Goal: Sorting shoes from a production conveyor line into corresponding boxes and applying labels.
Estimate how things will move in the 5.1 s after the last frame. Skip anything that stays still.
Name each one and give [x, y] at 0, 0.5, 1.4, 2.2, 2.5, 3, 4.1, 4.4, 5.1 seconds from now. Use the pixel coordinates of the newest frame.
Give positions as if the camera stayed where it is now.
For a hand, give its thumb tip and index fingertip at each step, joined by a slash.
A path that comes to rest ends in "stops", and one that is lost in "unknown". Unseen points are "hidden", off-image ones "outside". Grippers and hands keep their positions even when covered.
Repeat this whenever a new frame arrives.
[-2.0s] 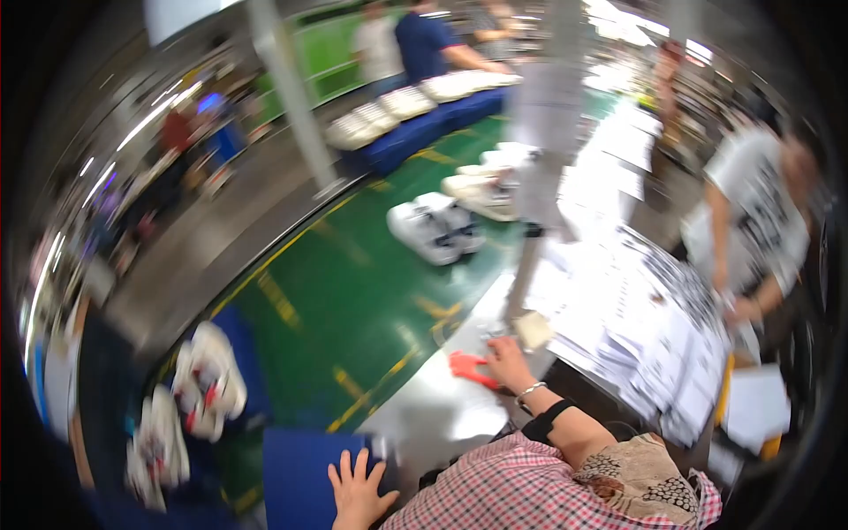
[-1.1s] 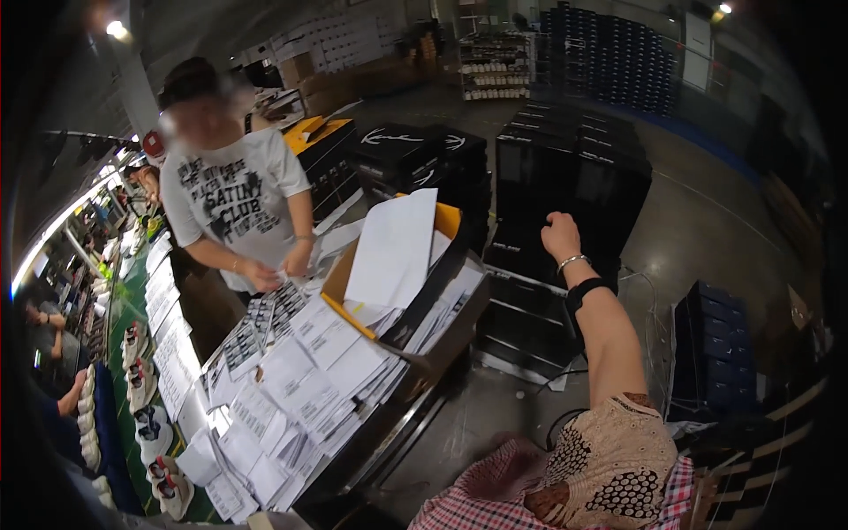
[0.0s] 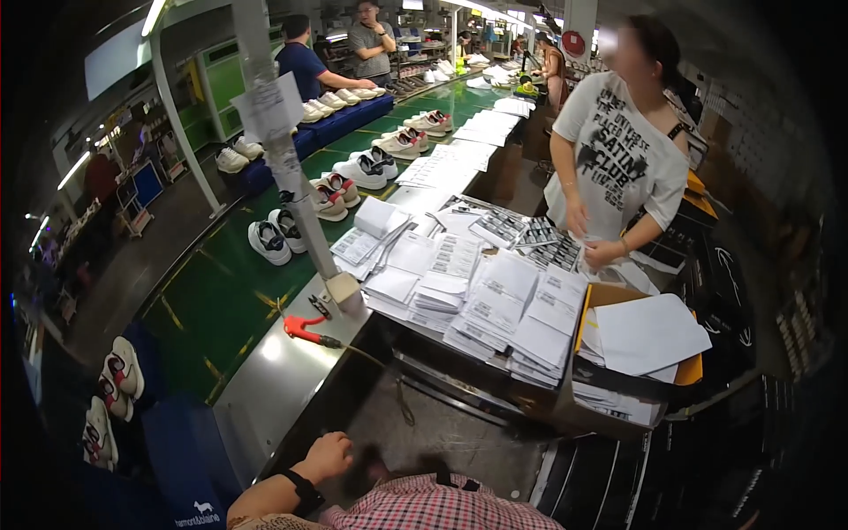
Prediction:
black shoe box: hidden hidden [185, 299] [191, 289] [191, 282] [190, 280] [185, 282] [189, 289] [191, 291]
black barcode label: hidden hidden hidden [272, 243] [271, 241] [270, 240] [221, 282] [224, 290] [231, 293]
left hand: [352, 459]/[352, 446] [242, 417]/[233, 408] [172, 310]/[153, 288] [163, 294]/[157, 283] [179, 297]/[170, 278] [180, 286]/[170, 276] [195, 280]/[190, 286] [201, 287]/[197, 290] [207, 290]/[201, 294]

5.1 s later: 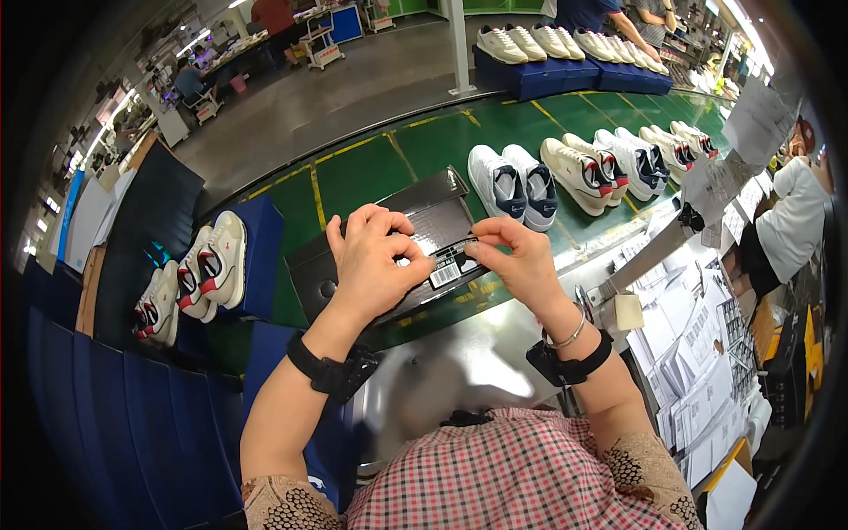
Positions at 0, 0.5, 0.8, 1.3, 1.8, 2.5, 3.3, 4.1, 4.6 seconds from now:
black shoe box: [391, 249] [386, 245] [408, 232] [383, 165] [378, 256] stops
black barcode label: [450, 264] [427, 264] [428, 261] [388, 236] [383, 263] hidden hidden hidden hidden
pair of white and navy sneakers: [511, 185] [511, 185] [511, 185] [511, 185] [511, 187] [322, 210] [292, 231] stops
blue shoe box: [292, 404] [292, 404] [292, 404] [292, 404] [319, 389] [327, 392] [340, 349] [530, 155] [487, 163]
left hand: [426, 267]/[412, 269] [410, 245]/[396, 221] [391, 237]/[368, 201] [339, 227]/[335, 211] [324, 360]/[314, 349] [343, 486]/[304, 448] [323, 458]/[286, 435] [432, 170]/[419, 151] [426, 160]/[418, 145]
right hand: [472, 248]/[477, 233] [445, 279]/[448, 236] [447, 297]/[452, 232] [533, 244]/[536, 218] [526, 219]/[515, 212] [329, 241]/[329, 239] [545, 270]/[543, 257] [594, 177]/[593, 179] [575, 158]/[585, 156]

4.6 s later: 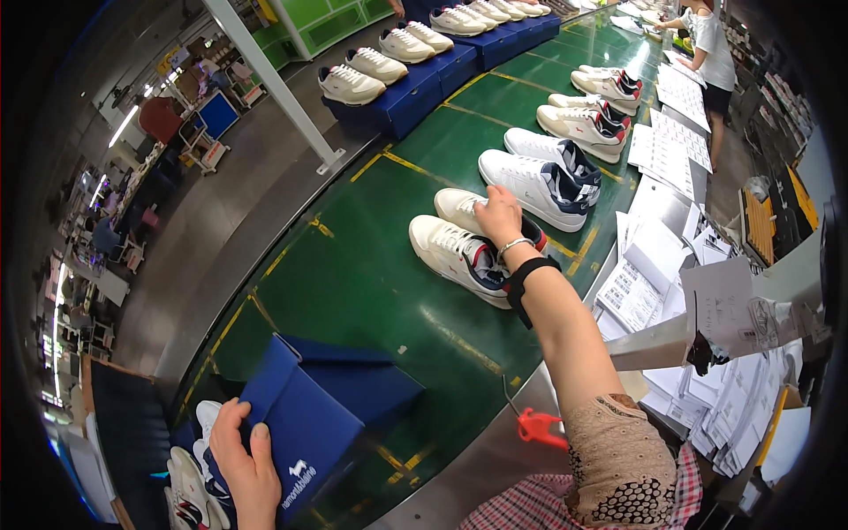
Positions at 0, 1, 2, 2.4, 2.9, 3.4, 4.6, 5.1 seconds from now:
blue shoe box: [318, 417] [330, 499] [323, 481] [320, 485] [314, 496] [319, 481] [291, 411] [295, 487]
white barcode label: hidden [365, 496] [359, 471] [359, 475] [351, 488] [344, 476] [365, 441] hidden
pair of cream and red sneakers: [470, 248] [470, 248] [470, 248] [470, 248] [470, 248] [470, 248] [308, 362] [284, 426]
left hand: [260, 431]/[243, 409] [370, 509]/[354, 500] [357, 489]/[338, 499] [356, 492]/[337, 503] [323, 489]/[296, 485] [298, 492]/[256, 470] [359, 470]/[341, 451] [398, 519]/[380, 510]
right hand: [474, 210]/[487, 196] [381, 494]/[370, 438] [377, 456]/[370, 423] [376, 462]/[367, 427] [378, 528]/[345, 506] outside/[322, 528] [337, 399]/[321, 380] [305, 463]/[290, 456]

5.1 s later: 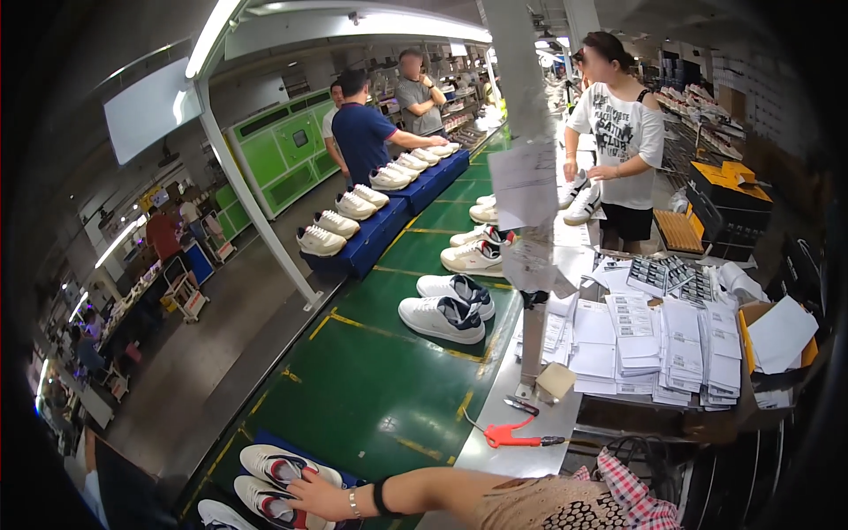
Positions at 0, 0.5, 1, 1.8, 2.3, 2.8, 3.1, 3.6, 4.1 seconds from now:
pair of cream and red sneakers: [288, 486] [258, 525] stops
black shoe box: hidden hidden hidden hidden hidden hidden [781, 411] outside [350, 496]
left hand: outside outside [507, 513]/[501, 504] [622, 468]/[615, 464] [611, 512]/[605, 508] outside outside outside [316, 489]/[290, 476]
right hand: [307, 508]/[294, 503] [588, 442]/[582, 434] [722, 431]/[720, 426] unknown

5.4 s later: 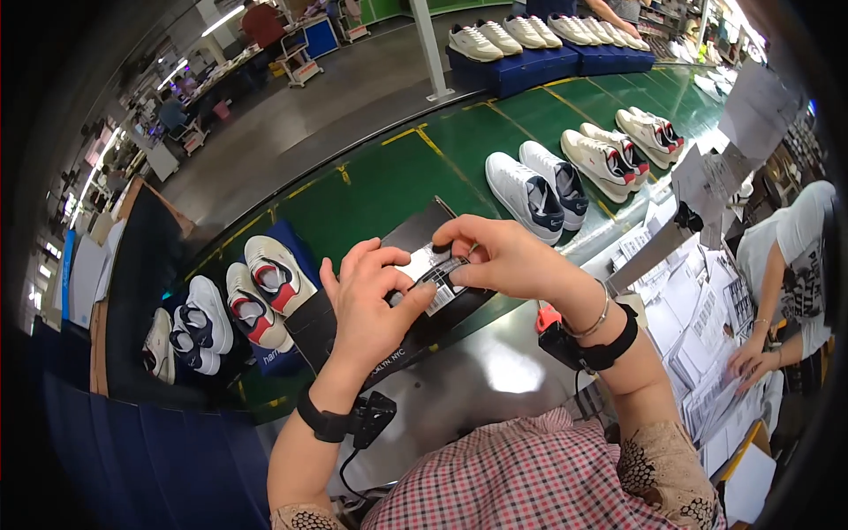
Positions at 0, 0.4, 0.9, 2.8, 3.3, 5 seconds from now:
black barcode label: [441, 281] [451, 292] [435, 283] hidden hidden [416, 288]
pair of white and navy sneakers: [535, 191] [535, 191] [535, 191] [527, 196] [399, 182] [325, 237]
left hand: [428, 297]/[409, 301] [430, 302]/[411, 305] [420, 300]/[402, 301] [326, 356]/[314, 357] [322, 325]/[317, 329] [140, 443]/[112, 436]
right hand: [461, 279]/[442, 236] [466, 275]/[463, 252] [452, 281]/[449, 235] [559, 220]/[549, 216] [435, 201]/[420, 189] [517, 368]/[501, 348]

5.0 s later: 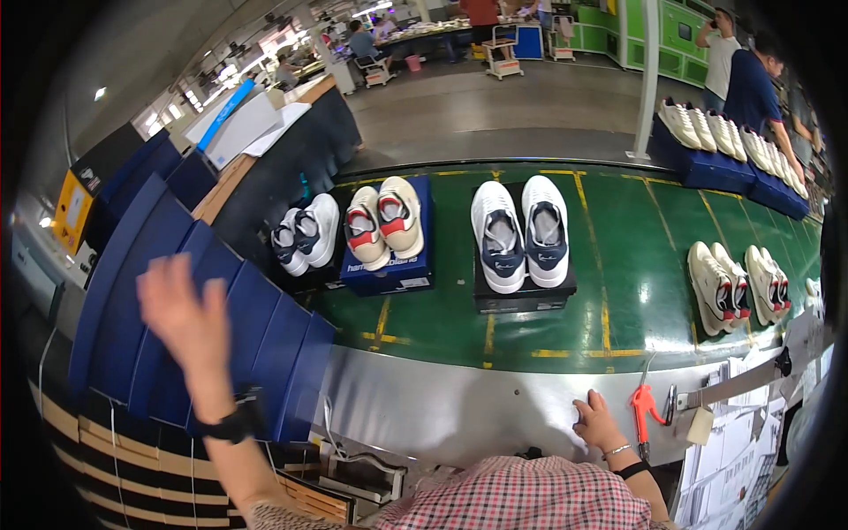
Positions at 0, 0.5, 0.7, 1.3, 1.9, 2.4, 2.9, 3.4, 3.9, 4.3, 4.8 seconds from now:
blue shoe box: [122, 278] [126, 286] [181, 267] [594, 192] [638, 272] [603, 261] [608, 258] [626, 280] [632, 295] [626, 281] [617, 278]
white barcode label: hidden hidden hidden hidden hidden [721, 279] [714, 242] [695, 276] [684, 308] [677, 296] [672, 294]
left hand: [207, 288]/[181, 264] [83, 353]/[62, 350] unknown
right hand: [575, 429]/[574, 403] [578, 425]/[578, 401] [575, 425]/[573, 402] [616, 401]/[616, 391] [691, 320]/[692, 315] [718, 281]/[723, 281] [716, 244]/[723, 240] [710, 310]/[722, 270] [700, 309]/[711, 290] [689, 304]/[693, 290] [688, 301]/[692, 290]

